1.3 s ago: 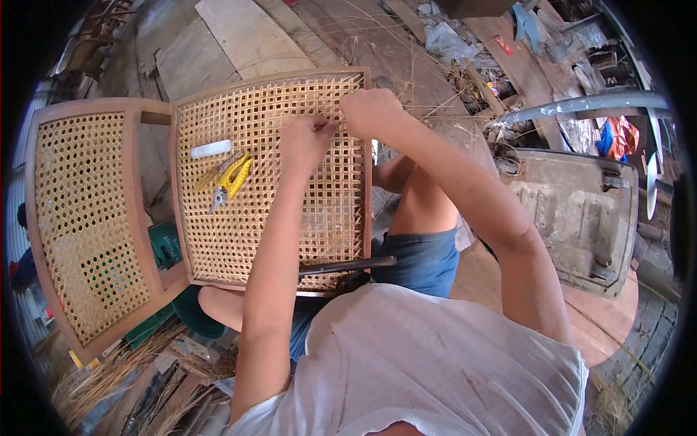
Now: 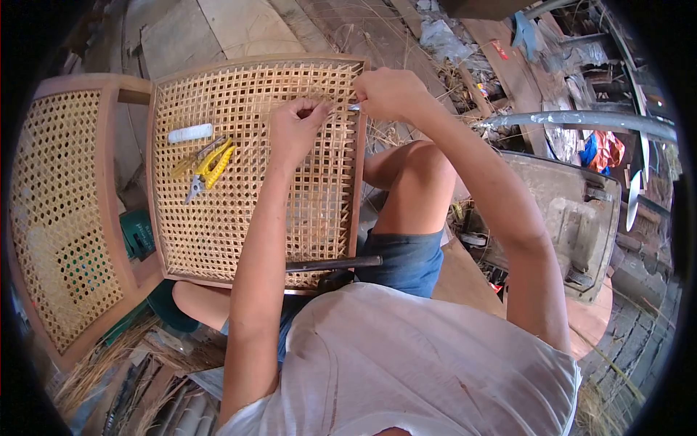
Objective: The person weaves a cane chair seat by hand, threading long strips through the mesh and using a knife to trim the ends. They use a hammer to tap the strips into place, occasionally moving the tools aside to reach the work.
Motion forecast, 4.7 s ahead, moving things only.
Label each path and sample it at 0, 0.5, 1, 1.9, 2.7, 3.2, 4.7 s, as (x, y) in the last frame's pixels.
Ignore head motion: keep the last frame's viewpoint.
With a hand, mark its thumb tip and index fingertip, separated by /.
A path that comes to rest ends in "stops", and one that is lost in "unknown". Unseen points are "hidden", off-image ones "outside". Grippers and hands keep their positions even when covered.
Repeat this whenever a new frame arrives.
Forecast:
small metal knife: (359, 108) (354, 110) (362, 132) (389, 97) (385, 83) (375, 82) (310, 201)
left hand: (327, 108)/(322, 112) (323, 111)/(320, 113) (336, 107)/(330, 106) (336, 121)/(331, 113) (240, 209)/(232, 192) (242, 214)/(223, 192) (255, 225)/(225, 203)
right hand: (370, 104)/(370, 99) (356, 113)/(364, 108) (360, 110)/(372, 107) (350, 101)/(354, 97) (343, 100)/(340, 93) (345, 100)/(353, 95) (202, 189)/(190, 184)

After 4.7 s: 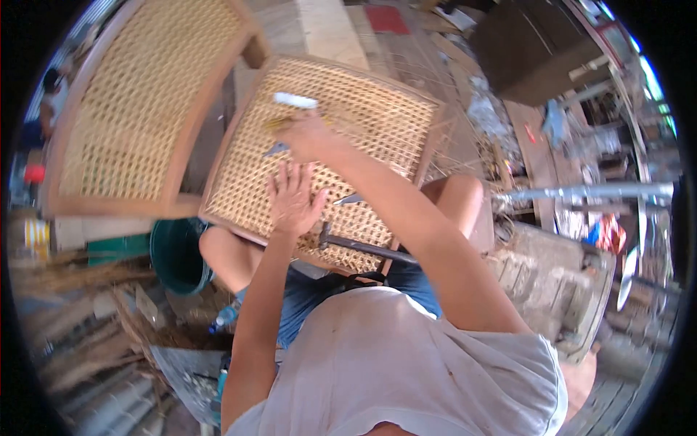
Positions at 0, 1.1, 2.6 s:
yellow-handled pruning shears: (292, 140) (451, 174) (356, 181)
left hand: (325, 191)/(306, 163) (431, 129)/(429, 122) (277, 131)/(271, 120)
right hand: (291, 144)/(280, 137) (448, 160)/(450, 155) (352, 194)/(346, 172)

